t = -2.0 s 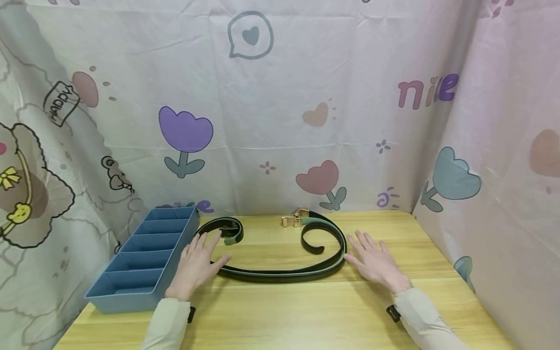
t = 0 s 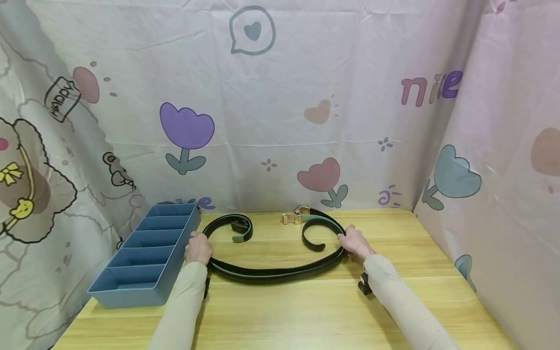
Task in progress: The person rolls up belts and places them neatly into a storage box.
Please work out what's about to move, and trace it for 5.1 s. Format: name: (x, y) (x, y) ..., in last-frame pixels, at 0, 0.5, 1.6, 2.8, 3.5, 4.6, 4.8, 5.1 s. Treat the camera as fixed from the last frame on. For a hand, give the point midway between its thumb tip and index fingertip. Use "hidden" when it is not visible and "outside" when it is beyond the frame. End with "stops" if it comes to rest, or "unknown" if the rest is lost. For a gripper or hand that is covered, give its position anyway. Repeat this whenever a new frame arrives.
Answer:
black leather belt with gold buckle: (277, 279) (276, 276) (277, 267) (312, 245) (320, 272) (337, 284) (346, 290) (320, 289)
left hand: (192, 244) (191, 245) (194, 226) (218, 219) (241, 236) (244, 235) (253, 239) (257, 241)
right hand: (339, 237) (338, 233) (349, 198) (407, 221) (361, 228) (365, 290) (369, 290) (326, 295)

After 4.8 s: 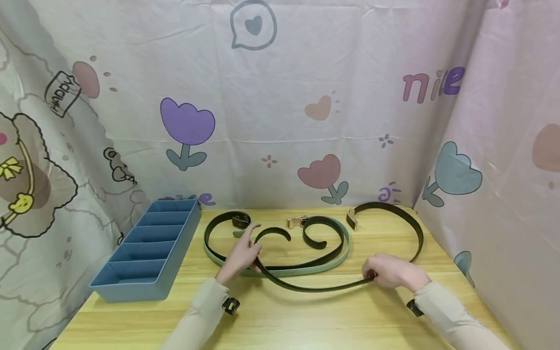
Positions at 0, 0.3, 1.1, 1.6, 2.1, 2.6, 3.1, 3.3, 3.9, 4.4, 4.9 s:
black leather belt with gold buckle: (346, 286) (320, 285) (376, 279) (382, 282) (392, 285) (393, 282) (394, 283) (395, 278) (394, 274) stops
left hand: (253, 235) (258, 237) (285, 280) (290, 290) (296, 300) (290, 293) (286, 292) (284, 291) (287, 299) (287, 299) (286, 294)
right hand: (368, 286) (326, 291) (317, 315) (303, 312) (303, 306) (299, 310) (295, 307) (293, 300) (294, 290) (290, 295) (286, 292)

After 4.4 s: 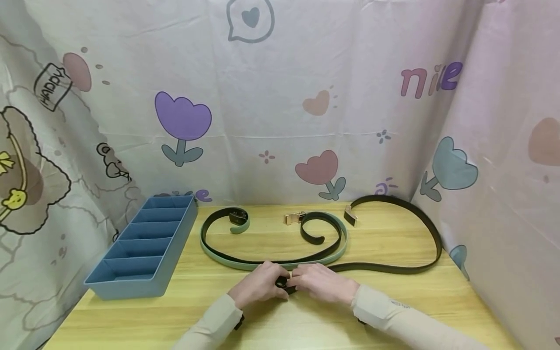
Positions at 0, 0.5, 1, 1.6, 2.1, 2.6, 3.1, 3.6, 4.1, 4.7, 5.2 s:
black leather belt with gold buckle: (389, 268) (389, 269) (387, 267) (384, 266) (382, 266) (381, 266) (377, 265) (375, 265) (372, 264) (370, 263) (368, 261)

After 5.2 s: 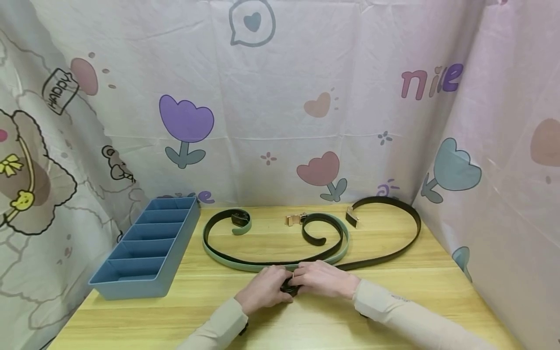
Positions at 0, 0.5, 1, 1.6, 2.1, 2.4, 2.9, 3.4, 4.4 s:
black leather belt with gold buckle: (369, 262) (366, 263) (364, 263) (364, 264) (362, 264) (360, 264) (359, 264) (354, 264) (349, 263)

